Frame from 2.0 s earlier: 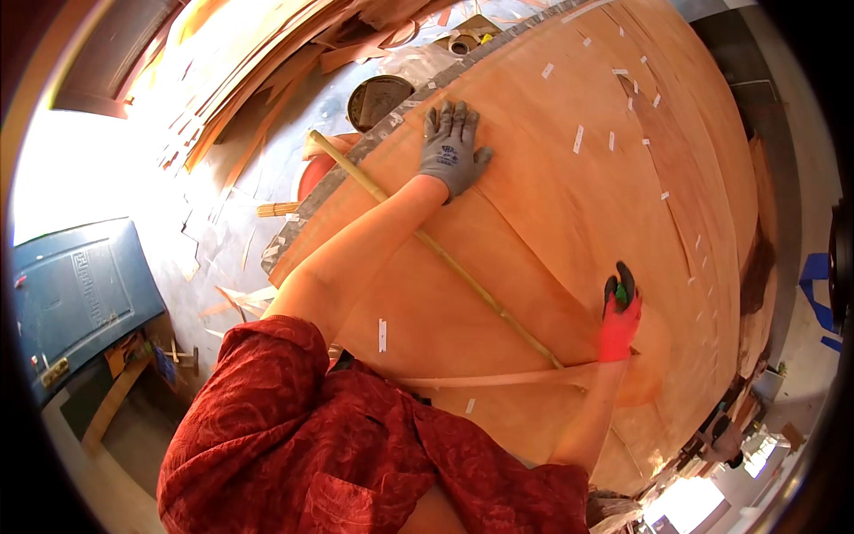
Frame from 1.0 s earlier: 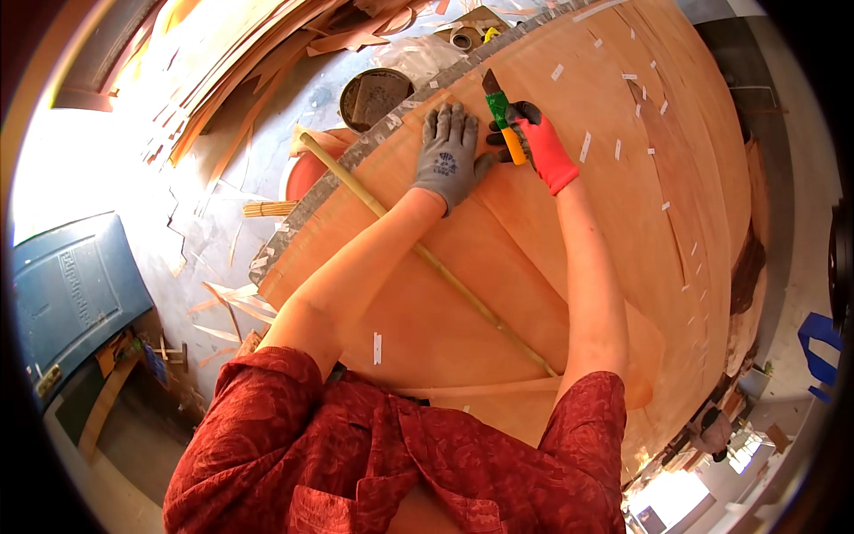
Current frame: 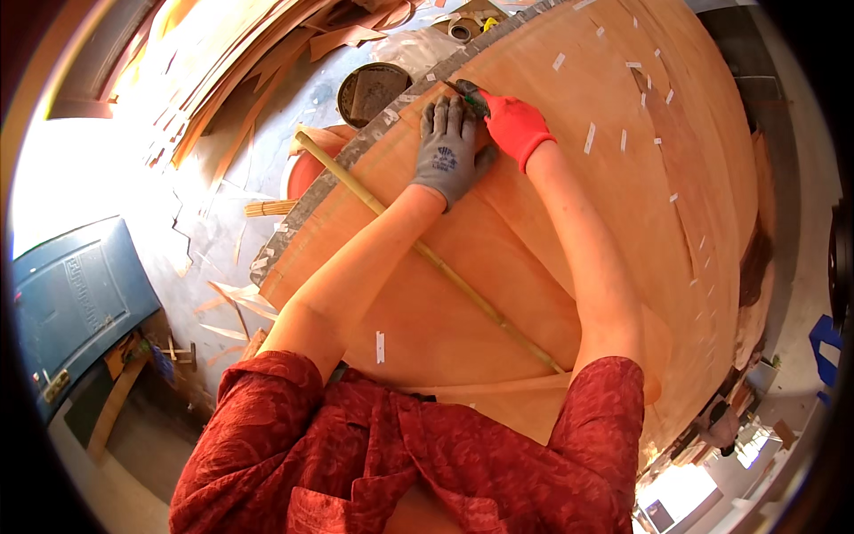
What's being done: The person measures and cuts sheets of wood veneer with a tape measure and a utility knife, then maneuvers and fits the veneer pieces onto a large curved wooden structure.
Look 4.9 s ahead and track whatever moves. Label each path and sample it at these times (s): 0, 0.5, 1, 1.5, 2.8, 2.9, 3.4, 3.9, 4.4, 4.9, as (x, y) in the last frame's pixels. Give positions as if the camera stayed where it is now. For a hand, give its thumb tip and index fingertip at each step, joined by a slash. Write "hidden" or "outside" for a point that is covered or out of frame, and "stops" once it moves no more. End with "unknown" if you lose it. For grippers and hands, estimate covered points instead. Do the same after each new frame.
green and yellow utility knife: (475, 101) (509, 122) (525, 138) (556, 174) (581, 273) (580, 281) (579, 286) (577, 286) (566, 298) (611, 293)
left hand: (491, 147)/(470, 110) (489, 148)/(468, 105) (488, 147)/(468, 104) (486, 147)/(468, 104) (480, 140)/(461, 98) (481, 140)/(462, 98) (483, 140)/(464, 98) (544, 191)/(568, 168) (560, 253)/(577, 228) (564, 254)/(581, 228)
right hand: (490, 115)/(480, 93) (526, 130)/(505, 110) (536, 152)/(522, 129) (566, 193)/(559, 163) (581, 296)/(587, 271) (575, 301)/(584, 279) (573, 307)/(584, 286) (573, 306)/(580, 284) (555, 319)/(570, 298) (604, 298)/(608, 284)

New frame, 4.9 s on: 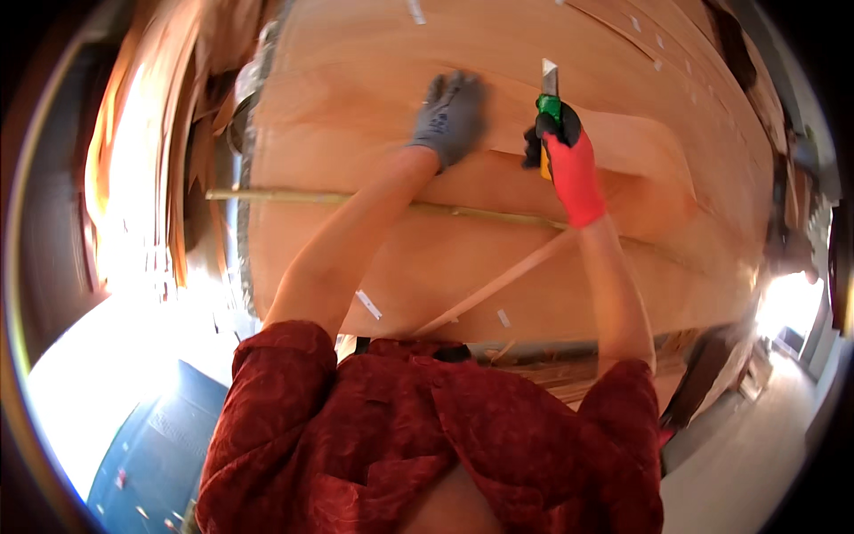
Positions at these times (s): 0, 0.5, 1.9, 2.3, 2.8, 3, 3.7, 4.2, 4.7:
green and yellow utility knife: (548, 117) (512, 118) (307, 105) (407, 107) (435, 108) (427, 109) (519, 117) (551, 126) (568, 91)
left hand: (486, 118)/(485, 85) (390, 91)/(399, 80) (286, 95)/(288, 90) (286, 107)/(288, 93) (306, 83)/(310, 65) (384, 122)/(387, 88) stops
right hand: (543, 127)/(541, 112) (504, 117)/(504, 111) (329, 99)/(311, 99) (433, 110)/(412, 102) (462, 120)/(441, 108) (457, 118)/(431, 107) (542, 125)/(529, 122) (570, 142)/(553, 123) (564, 106)/(554, 81)

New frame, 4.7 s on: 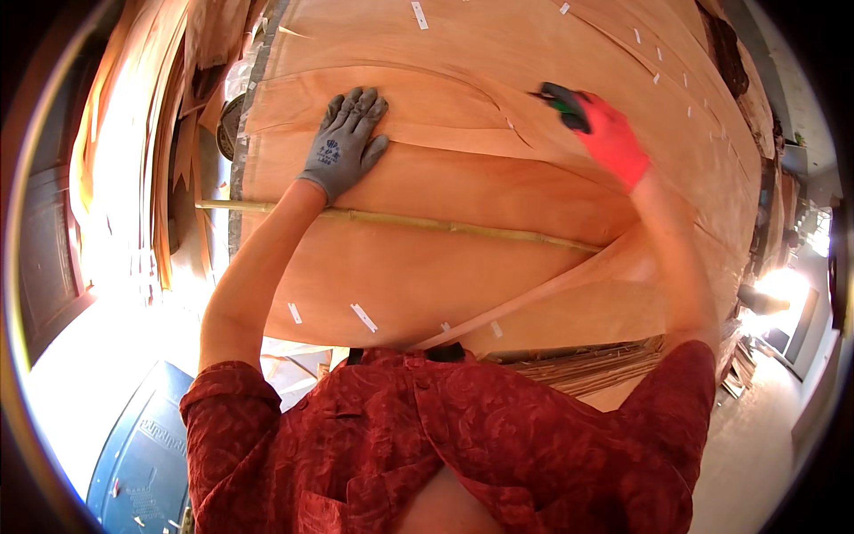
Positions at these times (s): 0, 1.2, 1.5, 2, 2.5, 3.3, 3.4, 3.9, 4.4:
green and yellow utility knife: (567, 107) (441, 107) stops
long tapered veneer strip: (687, 207) (725, 310) (698, 415) (662, 400) (601, 432) (89, 424) (84, 423) (69, 321) (67, 276)
left hand: (382, 136)/(383, 100) (387, 138)/(391, 94) (386, 116)/(392, 80) (284, 328)/(284, 307) (320, 401)/(316, 373) (124, 396)/(123, 370) (115, 390)/(117, 369) (72, 315)/(74, 308) (60, 268)/(60, 264)
right hand: (562, 120)/(553, 94) (742, 319)/(752, 313) (720, 442)/(726, 437) (685, 460)/(698, 459) (647, 476)/(662, 461) (87, 377)/(80, 368) (76, 376)/(70, 363) (141, 331)/(139, 300) (267, 259)/(277, 248)

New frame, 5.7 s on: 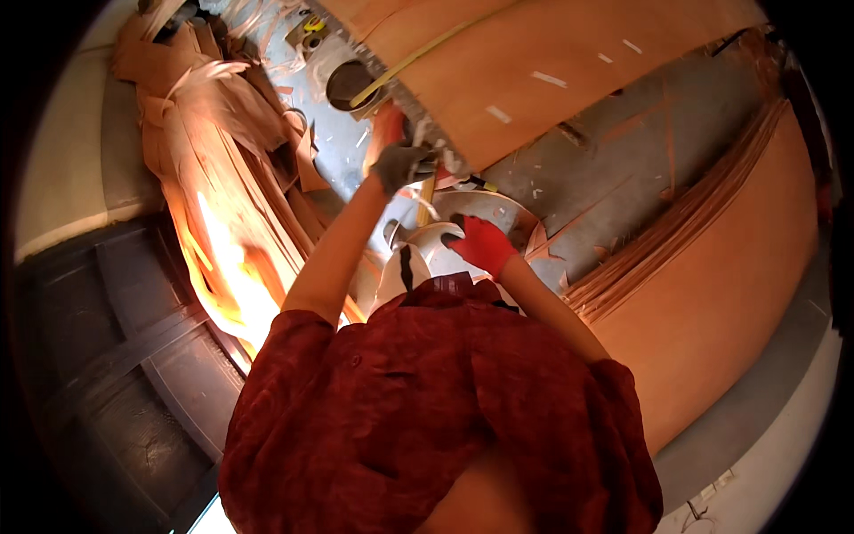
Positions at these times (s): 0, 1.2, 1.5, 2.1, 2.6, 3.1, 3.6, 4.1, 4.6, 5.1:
white paper tape strip: (422, 140) (544, 29) outside outside outside (422, 28) (368, 61) (360, 32) (353, 33) (374, 31)
left hand: (424, 152)/(431, 148) (550, 27)/(554, 39) outside outside outside (433, 26)/(439, 25) (372, 53)/(381, 52) (349, 19)/(359, 19) (344, 16)/(350, 9) (364, 24)/(374, 22)
right hand: (446, 238)/(456, 226) outside outside outside outside outside (392, 24)/(358, 8) (392, 24)/(354, 8) (384, 18)/(352, 5) (386, 16)/(359, 18)

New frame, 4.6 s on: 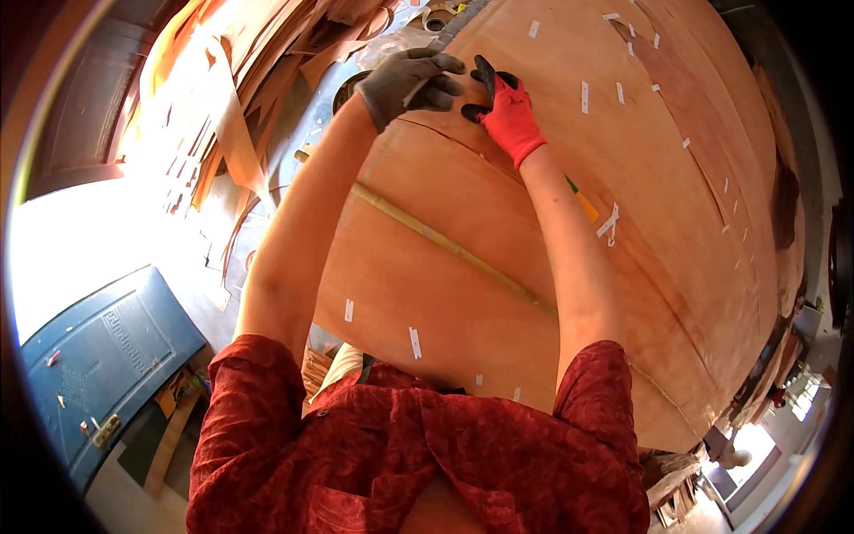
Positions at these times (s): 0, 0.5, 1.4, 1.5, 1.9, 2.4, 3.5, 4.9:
white paper tape strip: (424, 88) (449, 104) (378, 121) (396, 122) (403, 118) (387, 122) hidden (478, 154)
left hand: (438, 71)/(455, 74) (447, 93)/(455, 104) (375, 125)/(380, 129) (397, 125)/(401, 129) (408, 124)/(411, 130) (389, 141)/(390, 144) (449, 186)/(448, 177) (462, 159)/(462, 156)
right hand: (469, 112)/(480, 66) (474, 113)/(459, 83) (438, 152)/(448, 109) (437, 152)/(446, 110) (433, 147)/(426, 105) (438, 146)/(419, 135) (500, 176)/(511, 141) (490, 171)/(507, 127)

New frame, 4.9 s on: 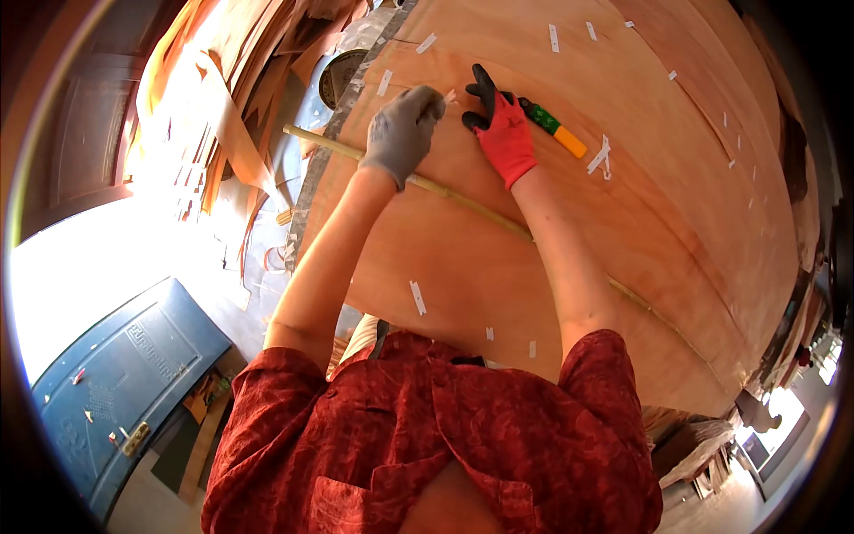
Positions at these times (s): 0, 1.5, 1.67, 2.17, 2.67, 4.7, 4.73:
green and yellow utility knife: (552, 127) (552, 127) (552, 127) (547, 116) (546, 176) (396, 42) (399, 36)
left hand: (436, 107)/(437, 106) (368, 134)/(378, 143) (316, 152)/(330, 155) (271, 182)/(278, 178) (251, 265)/(257, 262) (198, 43)/(203, 46) (204, 32)/(209, 36)
right hand: (469, 118)/(477, 72) (476, 131)/(443, 118) (494, 116)/(473, 91) (553, 123)/(554, 108) (546, 181)/(555, 162) (385, 19)/(412, 28) (382, 11)/(407, 22)

